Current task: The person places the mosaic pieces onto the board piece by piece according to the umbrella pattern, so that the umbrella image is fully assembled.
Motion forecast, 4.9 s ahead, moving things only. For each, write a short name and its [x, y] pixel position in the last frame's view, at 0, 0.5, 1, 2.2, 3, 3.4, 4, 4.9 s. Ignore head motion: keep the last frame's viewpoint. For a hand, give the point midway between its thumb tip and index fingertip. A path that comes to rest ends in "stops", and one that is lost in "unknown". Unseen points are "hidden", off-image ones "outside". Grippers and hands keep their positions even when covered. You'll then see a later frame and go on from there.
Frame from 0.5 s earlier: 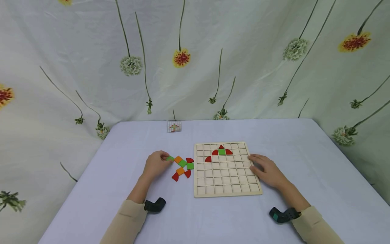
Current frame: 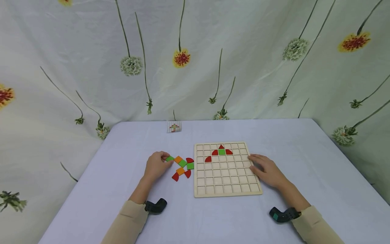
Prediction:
green square tile: [170, 159] [170, 159] [182, 156] [209, 157] [215, 159] stops
left hand: [164, 159] [164, 158] [176, 156] [203, 158] [209, 159] [209, 159] [209, 159] [202, 157]

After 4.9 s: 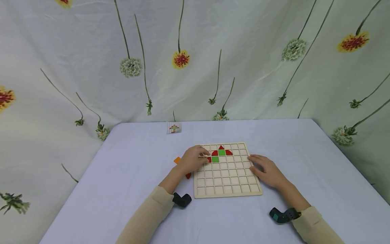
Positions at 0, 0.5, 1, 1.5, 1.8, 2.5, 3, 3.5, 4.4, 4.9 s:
orange square tile: [178, 161] [178, 161] [178, 161] [178, 161] [176, 161] [180, 159] [190, 158] [201, 157] [219, 157] [222, 157]
left hand: [202, 158] [186, 157] [173, 159] [172, 161] [171, 161] [175, 159] [185, 158] [198, 158] [213, 157] [217, 158]

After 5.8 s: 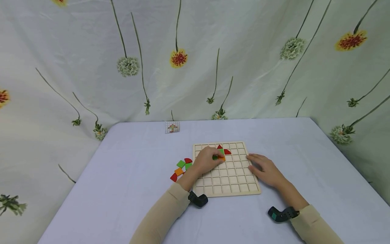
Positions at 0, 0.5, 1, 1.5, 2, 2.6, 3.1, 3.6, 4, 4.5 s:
green square tile: [181, 164] [181, 164] [181, 164] [181, 164] [181, 164] [181, 164] [180, 163] [181, 163] [184, 161] [197, 158]
left hand: [217, 158] [216, 158] [216, 158] [208, 157] [190, 157] [177, 160] [176, 164] [176, 163] [179, 161] [191, 159]

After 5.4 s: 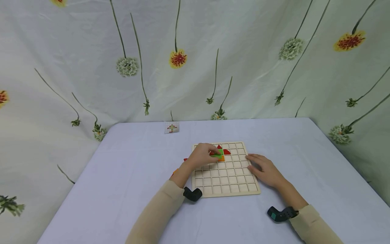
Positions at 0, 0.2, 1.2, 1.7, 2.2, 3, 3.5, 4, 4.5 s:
green square tile: [217, 156] [221, 156] [228, 158] stops
left hand: [212, 157] [216, 157] [222, 158] [223, 159] [222, 159] [208, 155] [190, 152] [182, 159] [181, 160]

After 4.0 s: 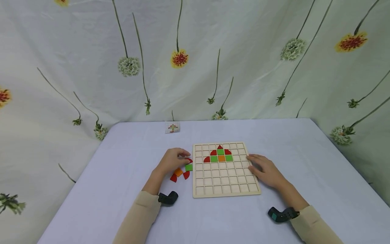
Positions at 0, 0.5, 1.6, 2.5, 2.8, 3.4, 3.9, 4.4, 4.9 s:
red quarter-circle tile: [189, 161] [188, 160] [197, 156] [222, 156] [230, 157] [237, 158] stops
left hand: [183, 158] [182, 159] [191, 156] [215, 157] [221, 158] [229, 158] stops

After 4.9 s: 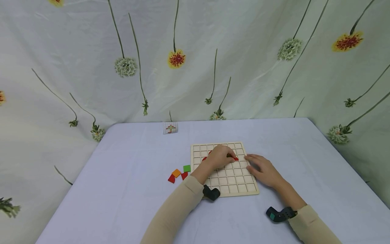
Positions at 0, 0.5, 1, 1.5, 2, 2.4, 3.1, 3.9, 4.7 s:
left hand: [228, 159] [225, 158] [214, 158] [199, 158] [186, 161] [183, 167] [183, 168] [181, 166] [182, 163]

